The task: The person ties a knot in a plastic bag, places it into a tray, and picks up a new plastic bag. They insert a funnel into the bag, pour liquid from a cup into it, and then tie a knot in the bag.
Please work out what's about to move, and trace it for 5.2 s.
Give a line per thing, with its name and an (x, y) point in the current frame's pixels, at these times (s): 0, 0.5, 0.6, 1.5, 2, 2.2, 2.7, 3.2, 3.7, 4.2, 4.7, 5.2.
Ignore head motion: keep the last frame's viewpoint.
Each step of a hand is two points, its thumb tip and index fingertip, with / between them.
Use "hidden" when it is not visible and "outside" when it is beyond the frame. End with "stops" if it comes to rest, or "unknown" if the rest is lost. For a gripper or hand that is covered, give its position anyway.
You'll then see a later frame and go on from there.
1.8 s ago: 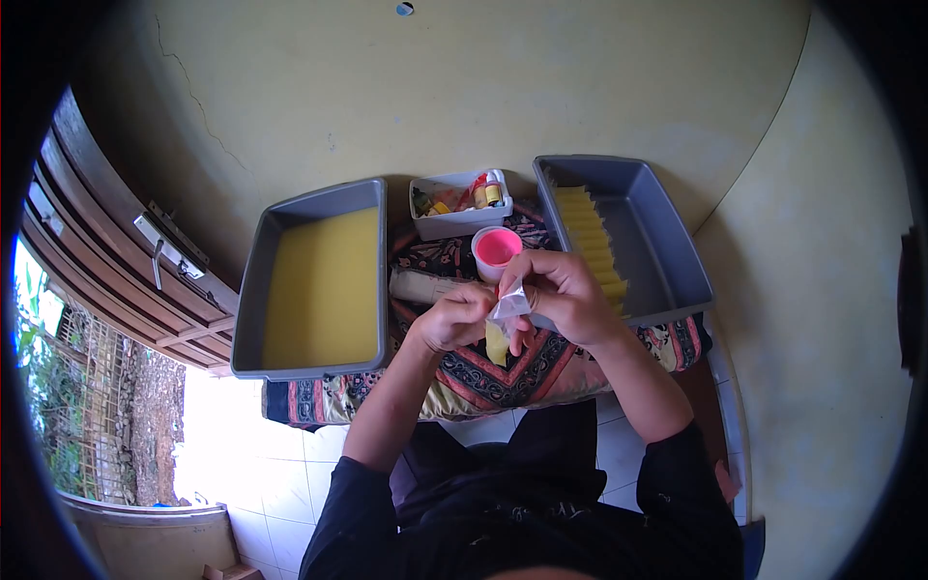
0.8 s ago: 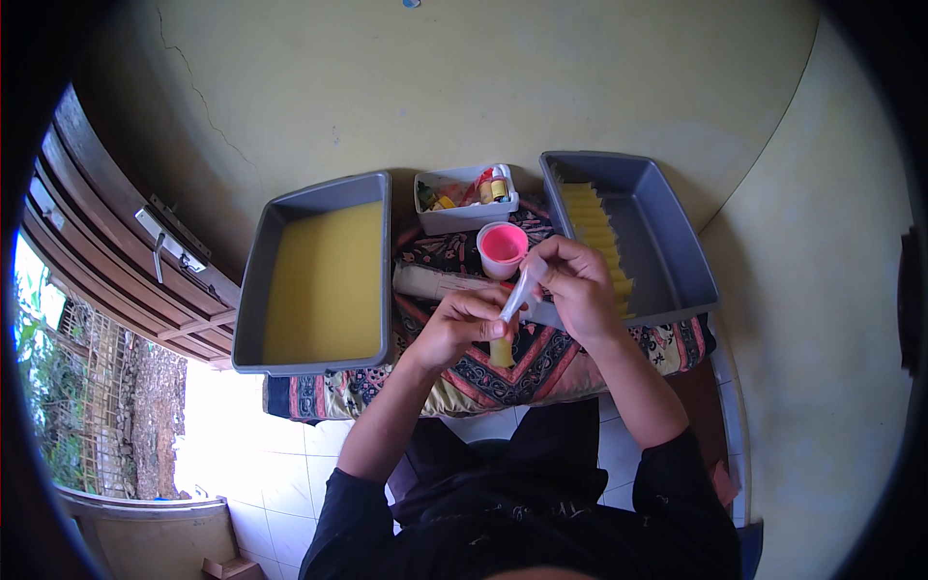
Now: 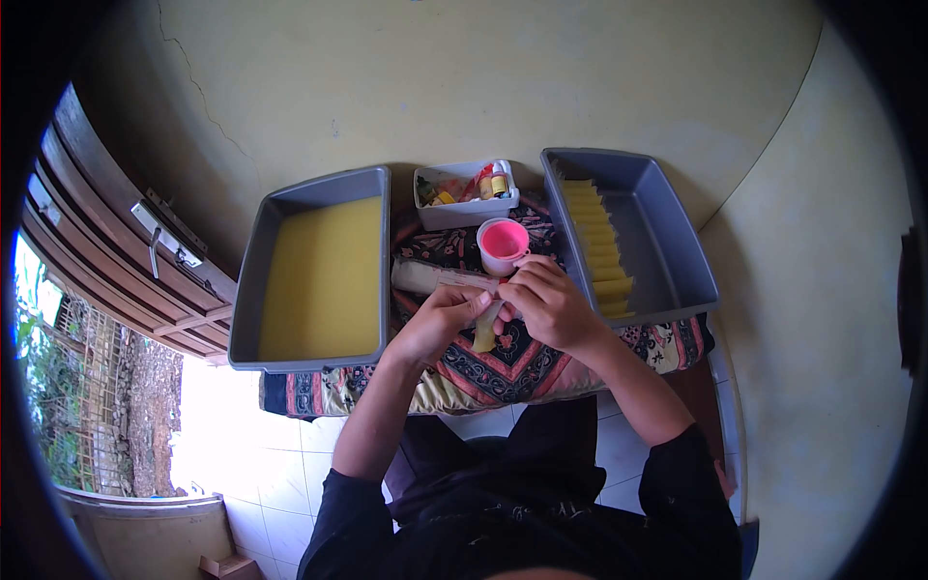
left hand: (495, 298)/(507, 313) (497, 303)/(504, 323) (502, 308)/(503, 329) (492, 326)/(491, 321) (500, 326)/(499, 321) (497, 327)/(497, 317) (499, 334)/(499, 325) (497, 335)/(494, 326) (498, 332)/(499, 325) (504, 334)/(500, 328) (504, 330)/(500, 319) (490, 324)/(488, 318)
right hand: (510, 303)/(505, 289) (519, 305)/(510, 293) (526, 300)/(517, 290) (526, 291)/(535, 310) (498, 308)/(504, 308) (501, 309)/(507, 304) (503, 318)/(507, 321) (503, 334)/(506, 331) (504, 334)/(510, 329) (508, 335)/(509, 329) (506, 332)/(506, 322) (505, 323)/(496, 318)

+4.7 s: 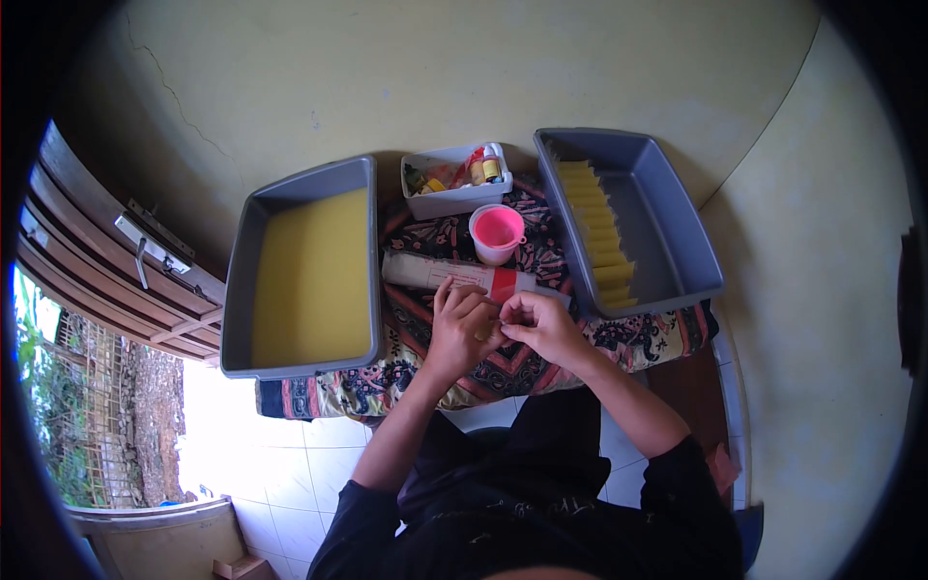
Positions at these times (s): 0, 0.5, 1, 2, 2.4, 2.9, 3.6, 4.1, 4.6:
left hand: (501, 325)/(497, 314) (486, 319)/(484, 313) (483, 328)/(492, 316) (488, 325)/(485, 312) (502, 336)/(482, 317) (490, 324)/(481, 317) (484, 306)/(476, 304) (494, 306)/(486, 304) (503, 313)/(502, 303)
right hand: (503, 327)/(503, 316) (502, 318)/(493, 313) (495, 317)/(496, 317) (489, 308)/(492, 309) (508, 291)/(510, 301) (513, 290)/(515, 301) (500, 293)/(506, 303) (510, 289)/(509, 297) (521, 277)/(521, 288)

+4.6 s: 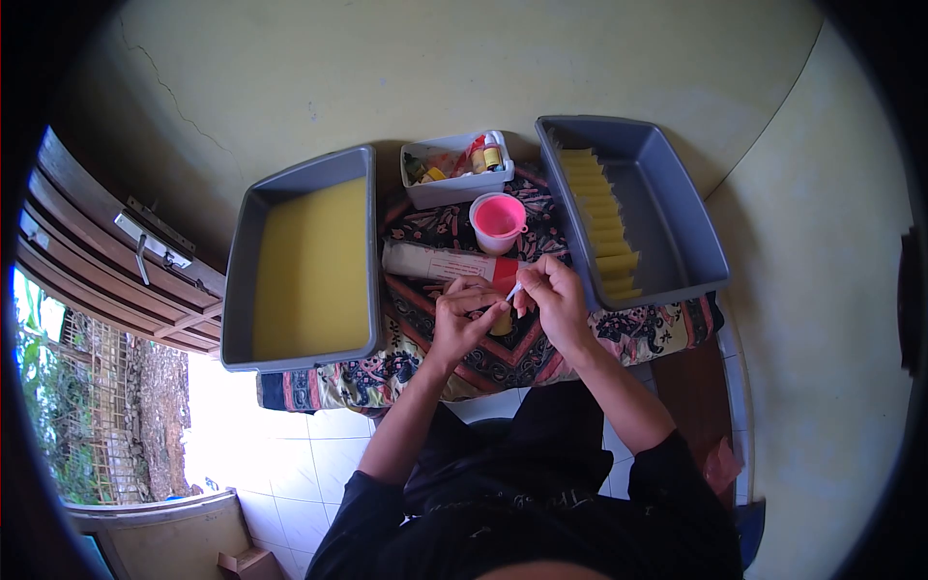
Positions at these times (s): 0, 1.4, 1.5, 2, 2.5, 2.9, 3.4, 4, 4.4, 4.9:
clear plastic tube bag: (502, 319) (500, 302) (494, 292) (508, 273) (581, 268) (635, 263) (621, 264) stops
left hand: (503, 304)/(503, 293) (475, 276)/(486, 274) (455, 267)/(467, 263) (461, 271)/(464, 269) (551, 273)/(545, 268) (612, 267)/(612, 257) (598, 263)/(598, 266) (597, 262)/(593, 266) stops
right hand: (521, 267)/(522, 278) (518, 253)/(522, 218) (512, 280)/(518, 232) (549, 266)/(544, 254) (618, 262)/(616, 249) (665, 259)/(665, 248) (645, 260)/(641, 259) (639, 267)/(645, 254) (642, 263)/(640, 254) (634, 265)/(640, 247)

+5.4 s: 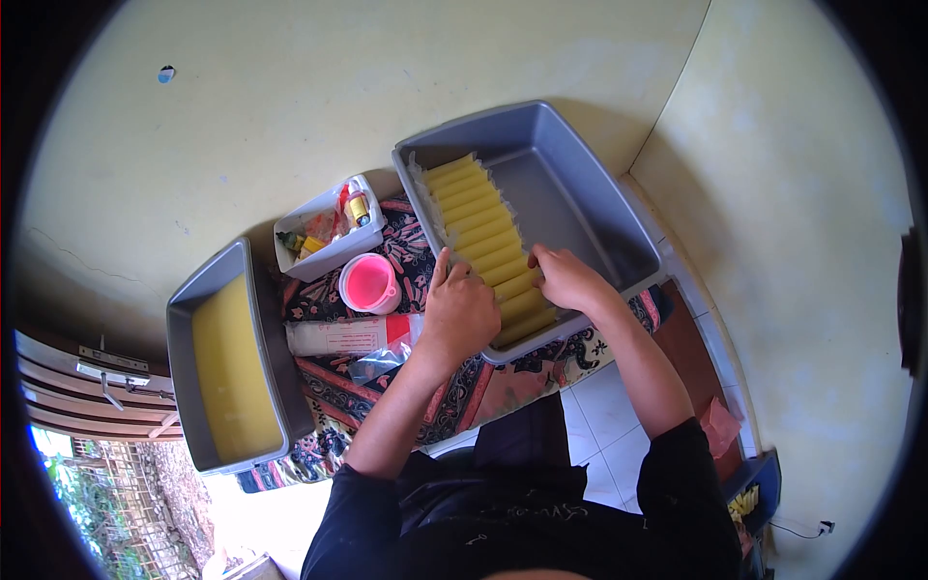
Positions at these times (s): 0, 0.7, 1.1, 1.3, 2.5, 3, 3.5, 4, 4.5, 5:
clear plastic tube bag: (516, 290) (495, 302) stops
clear plastic tube bag: (378, 362) (378, 362) (399, 362) (398, 366) (382, 366) (373, 364) (382, 347) (356, 367) (358, 381) (358, 382)
pink funnel: (368, 280) (368, 280) (368, 280) (368, 280) (368, 280) (368, 280) (368, 280) (368, 280) (366, 281) (346, 272)
left hand: (486, 297)/(483, 297) (440, 309)/(441, 300) (392, 371)/(388, 346) (382, 370)/(375, 347) (356, 382)/(355, 373) (323, 385)/(332, 382) (310, 382)/(318, 366) (302, 373)/(306, 367) (311, 369)/(317, 364) (325, 358)/(323, 350)
right hand: (536, 278)/(537, 261) (510, 293)/(520, 286) (411, 390)/(414, 378) (408, 382)/(410, 373) (396, 359)/(391, 352) (410, 329)/(409, 329) (427, 328)/(426, 332) (387, 339)/(382, 312) (378, 301)/(373, 295) (352, 295)/(354, 286)

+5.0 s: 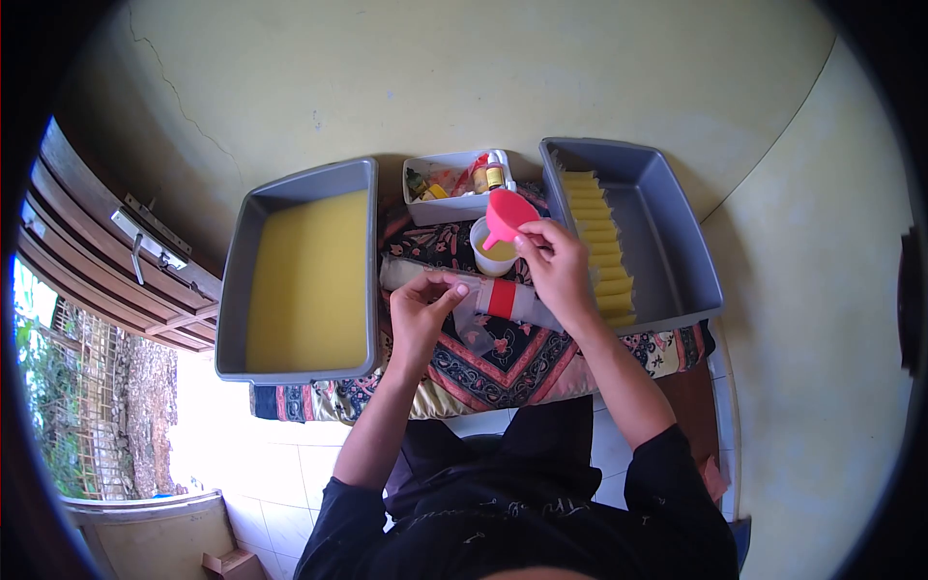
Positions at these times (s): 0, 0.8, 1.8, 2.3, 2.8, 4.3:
pink funnel: (508, 217) (525, 242) (532, 250) (532, 251) (512, 260) (432, 275)
left hand: (464, 285)/(459, 279) (479, 283)/(474, 274) (485, 294)/(480, 288) (486, 297)/(482, 290) (487, 294)/(487, 285) (445, 310)/(443, 294)
right hand: (518, 236)/(522, 229) (552, 258)/(551, 247) (563, 257)/(560, 252) (561, 266)/(558, 257) (535, 284)/(535, 274) (513, 242)/(515, 255)

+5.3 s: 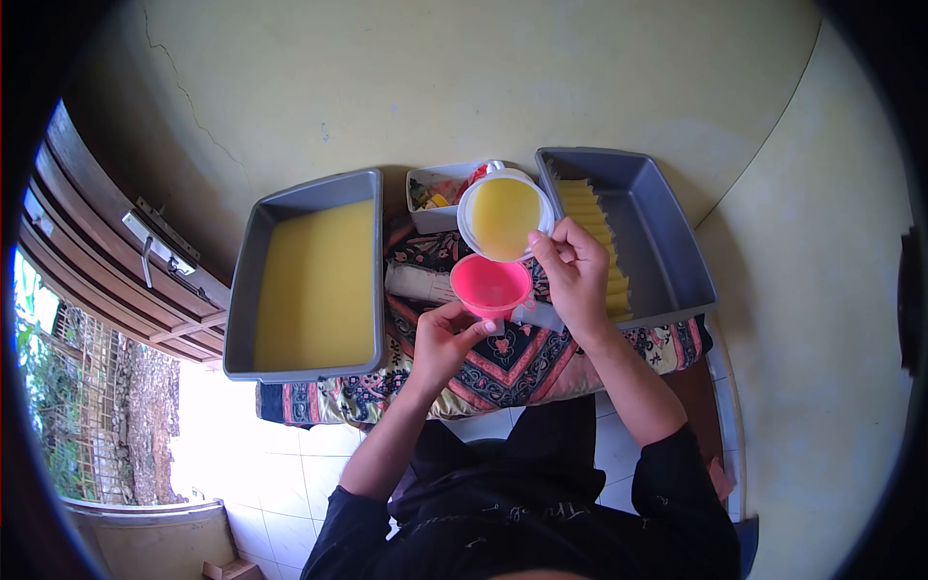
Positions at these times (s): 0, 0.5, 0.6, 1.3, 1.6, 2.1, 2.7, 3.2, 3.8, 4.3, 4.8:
clear plastic tube bag: (487, 339) (489, 336) (489, 336) (485, 342) (483, 341) (458, 321) (445, 315) (459, 317) (452, 306) (469, 315) (510, 316)
pink funnel: (492, 286) (490, 278) (489, 277) (487, 278) (484, 277) (443, 253) (426, 248) (469, 247) (498, 237) stops
translucent white plastic cup: (505, 216) (503, 212) (501, 213) (499, 212) (511, 199) (505, 229) (495, 249) (488, 257) stops
left hand: (495, 320)/(495, 306) (495, 311)/(493, 298) (495, 310)/(493, 298) (491, 313)/(490, 301) (490, 313)/(488, 300) (458, 291)/(453, 272) (442, 282)/(437, 263) (466, 286)/(463, 272) (446, 275)/(446, 270) (467, 276)/(468, 265) (498, 287)/(511, 292)
right hand: (534, 230)/(550, 253) (533, 224)/(552, 248) (534, 225)/(552, 248) (530, 225)/(551, 248) (542, 213)/(550, 239) (522, 236)/(526, 252) (510, 252)/(516, 260) (482, 276)/(494, 249) (501, 254)/(509, 243) (474, 284)/(478, 282) (504, 252)/(510, 258)

